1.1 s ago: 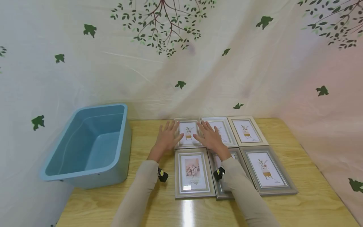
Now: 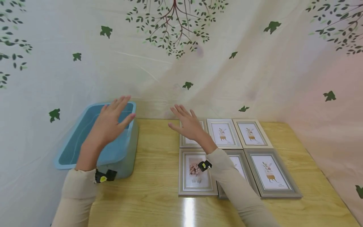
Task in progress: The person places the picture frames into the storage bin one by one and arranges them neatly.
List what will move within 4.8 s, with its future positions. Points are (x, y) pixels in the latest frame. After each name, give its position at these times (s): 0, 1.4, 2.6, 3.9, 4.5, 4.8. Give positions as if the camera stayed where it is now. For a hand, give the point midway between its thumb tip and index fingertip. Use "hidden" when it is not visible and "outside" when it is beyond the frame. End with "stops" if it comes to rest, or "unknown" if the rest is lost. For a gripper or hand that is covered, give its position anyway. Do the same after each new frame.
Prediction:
blue plastic storage bin: (100, 140) (101, 137) (141, 132) (150, 133) stops
left hand: (133, 106) (77, 128) (118, 121) (128, 118) stops
right hand: (170, 115) (129, 133) (164, 125) (179, 123) (232, 110) (251, 112)

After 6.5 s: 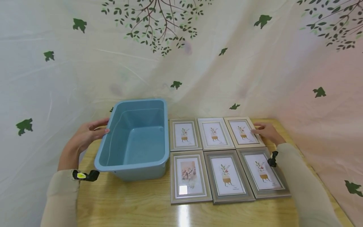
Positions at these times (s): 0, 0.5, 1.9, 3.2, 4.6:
cream picture frame: (243, 132) (243, 133) (245, 128) (246, 121) (209, 109)
right hand: (253, 128) (252, 129) (253, 118) (257, 111) (227, 100)

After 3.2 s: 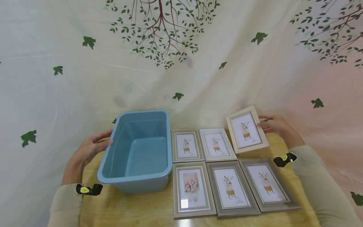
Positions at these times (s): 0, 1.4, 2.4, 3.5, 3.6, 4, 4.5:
cream picture frame: (247, 131) (211, 118) (159, 109) (144, 121) (144, 122) (143, 124) (144, 129)
right hand: (257, 120) (227, 110) (177, 99) (154, 111) (153, 113) (153, 115) (152, 116)

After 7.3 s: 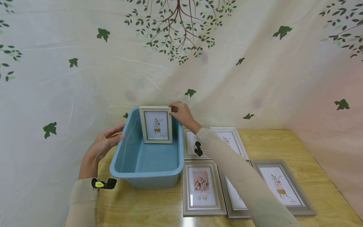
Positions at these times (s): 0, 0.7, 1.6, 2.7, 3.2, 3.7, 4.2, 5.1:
right hand: (169, 109) (170, 108) (188, 107) (235, 129) (236, 134) (236, 136) (236, 135) (239, 132)

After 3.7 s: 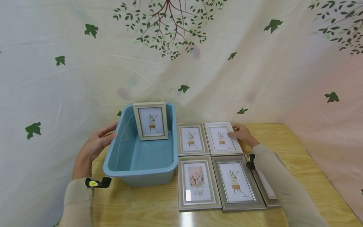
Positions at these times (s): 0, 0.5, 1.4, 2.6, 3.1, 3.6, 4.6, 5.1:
white picture frame: (222, 138) (223, 138) (223, 137) (222, 129) (223, 129) (222, 124) (210, 107) (198, 101)
right hand: (230, 131) (230, 130) (233, 127) (235, 117) (238, 117) (237, 114) (229, 97) (219, 90)

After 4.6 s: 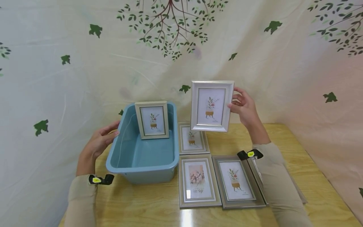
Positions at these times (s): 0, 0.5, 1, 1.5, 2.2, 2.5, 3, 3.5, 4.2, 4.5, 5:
white picture frame: (211, 106) (200, 100) (189, 96) (173, 95) (150, 106) (148, 109) (149, 112) (150, 116) (151, 117) (151, 117) (150, 120)
right hand: (229, 96) (220, 90) (210, 86) (194, 84) (171, 93) (168, 96) (167, 101) (166, 106) (166, 108) (164, 109) (162, 110)

